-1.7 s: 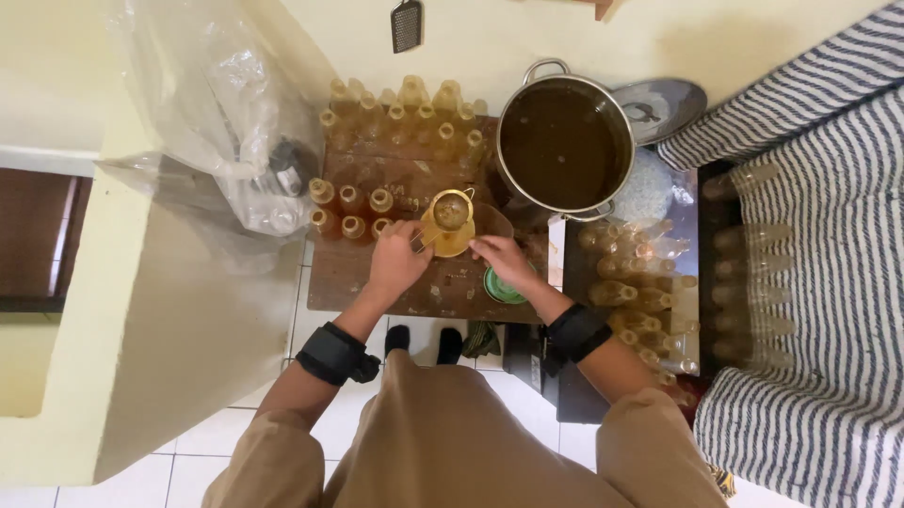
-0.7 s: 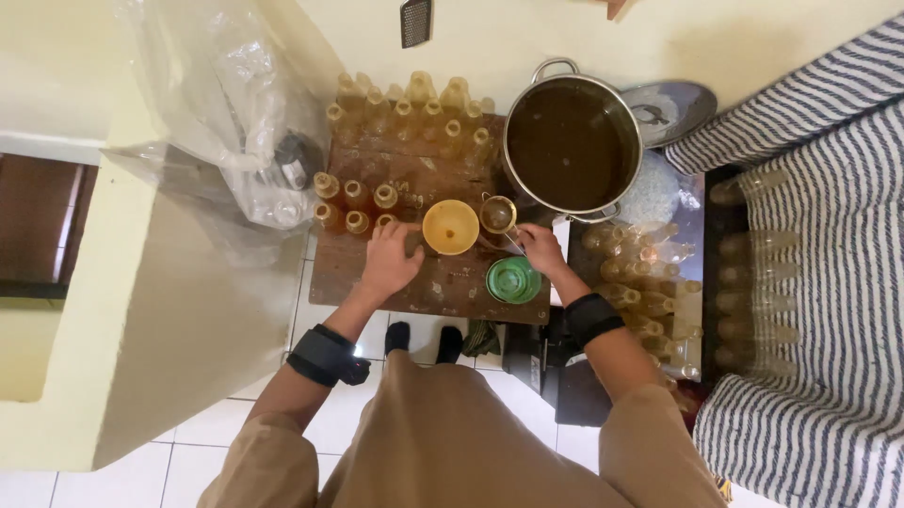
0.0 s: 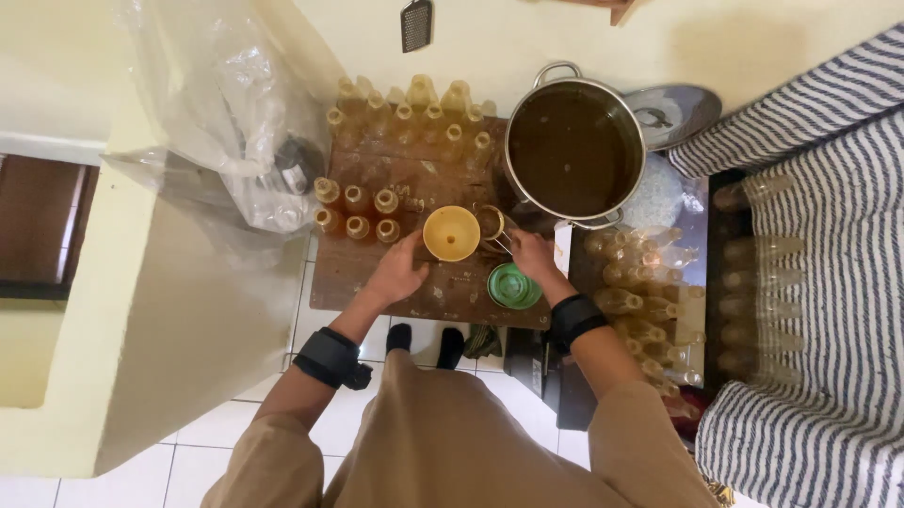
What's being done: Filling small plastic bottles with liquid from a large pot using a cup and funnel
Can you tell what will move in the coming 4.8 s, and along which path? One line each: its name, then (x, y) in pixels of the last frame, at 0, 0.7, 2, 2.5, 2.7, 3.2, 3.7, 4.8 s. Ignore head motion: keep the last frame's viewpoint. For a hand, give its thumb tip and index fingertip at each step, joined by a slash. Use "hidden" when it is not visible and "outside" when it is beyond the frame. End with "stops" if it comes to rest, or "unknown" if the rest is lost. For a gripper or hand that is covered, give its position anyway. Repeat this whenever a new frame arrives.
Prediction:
yellow plastic funnel: (451, 233) (483, 224) (509, 230) (511, 223) stops
small plastic bottle: hidden (447, 244) (436, 253) (423, 236) (412, 209) (351, 146) (343, 157) (339, 161)
left hand: (425, 267)/(420, 228) (430, 272)/(422, 235) (438, 262)/(431, 245) (420, 249)/(414, 230) (392, 234)/(374, 201) (322, 187)/(316, 170) (330, 190)/(326, 175) (330, 189)/(329, 180)
right hand: (513, 243)/(511, 233) (475, 251)/(497, 202) (475, 260)/(492, 230) (420, 243)/(427, 231) (410, 214)/(420, 199) (350, 148)/(360, 133) (337, 160)/(347, 148) (354, 125)/(330, 104)

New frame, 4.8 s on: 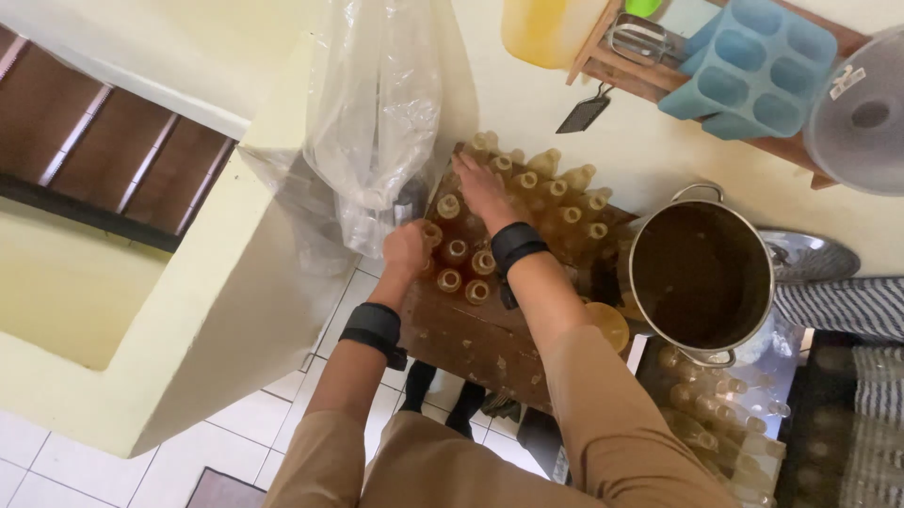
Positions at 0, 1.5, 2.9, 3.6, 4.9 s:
small metal strainer: (616, 362) (616, 362) (583, 329) (573, 317) (568, 295)
yellow plastic funnel: (607, 327) (605, 327) (547, 319) stops
small plastic bottle: (460, 164) (532, 327) hidden hidden hidden
left hand: (428, 237)/(428, 226) (538, 346)/(533, 308) (525, 329)/(532, 307) (518, 328)/(521, 306) (550, 324)/(553, 314)
right hand: (470, 182)/(453, 154) (583, 351)/(637, 317) (587, 341)/(610, 324) (587, 352)/(584, 352) (565, 346)/(559, 336)

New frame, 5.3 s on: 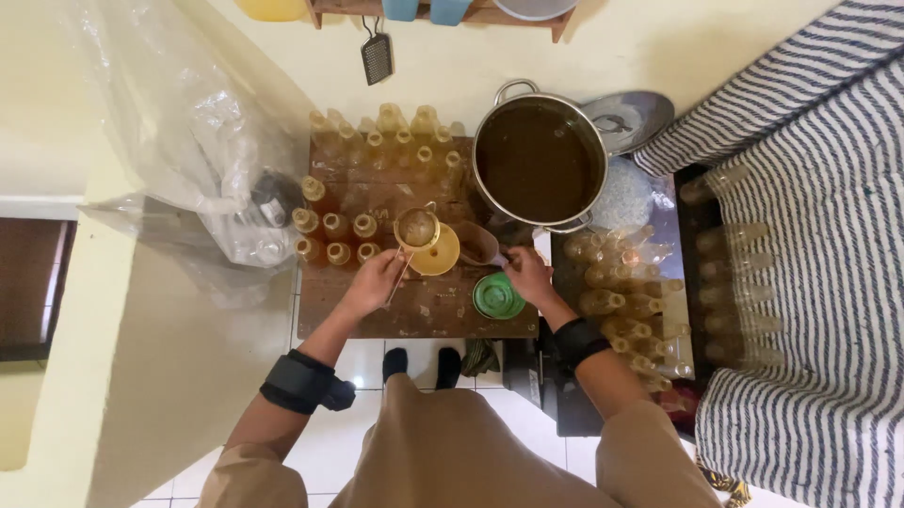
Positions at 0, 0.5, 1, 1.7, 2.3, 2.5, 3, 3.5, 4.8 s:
small metal strainer: (417, 229) (420, 250) (420, 244) (423, 249) stops
clear plastic measuring cup: (477, 243) (476, 245) (514, 252) (565, 171) (517, 184) (512, 177) (543, 176) (563, 167) (542, 175)
left hand: (403, 255)/(409, 265) (401, 286)/(397, 270) stops
right hand: (506, 264)/(512, 251) (496, 262)/(495, 257) (554, 269)/(549, 272) (563, 195)/(570, 197) (521, 201)/(528, 200) (538, 189)/(537, 192) (564, 188)/(568, 191) (558, 201)/(565, 197) (539, 193)/(548, 192)

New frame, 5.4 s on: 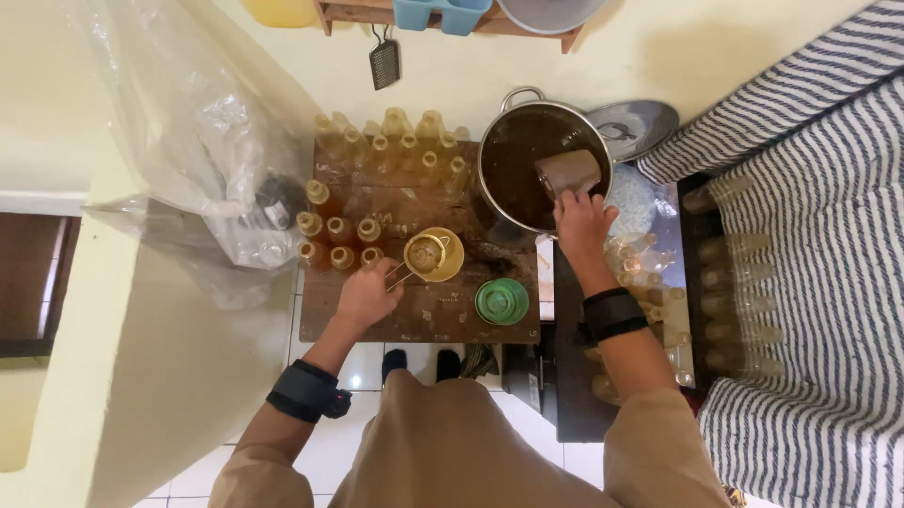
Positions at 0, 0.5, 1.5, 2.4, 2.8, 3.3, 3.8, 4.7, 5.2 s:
clear plastic measuring cup: (568, 172) (530, 190) (542, 182) (531, 189) (513, 230) (484, 247) (478, 250) stops
right hand: (557, 203)/(565, 201) (535, 203)/(544, 203) (575, 195)/(570, 205) (560, 221)/(555, 232) (558, 241)/(557, 255) (517, 253)/(523, 258) (503, 255)/(517, 256) (493, 255)/(505, 252) (484, 256)/(497, 251)

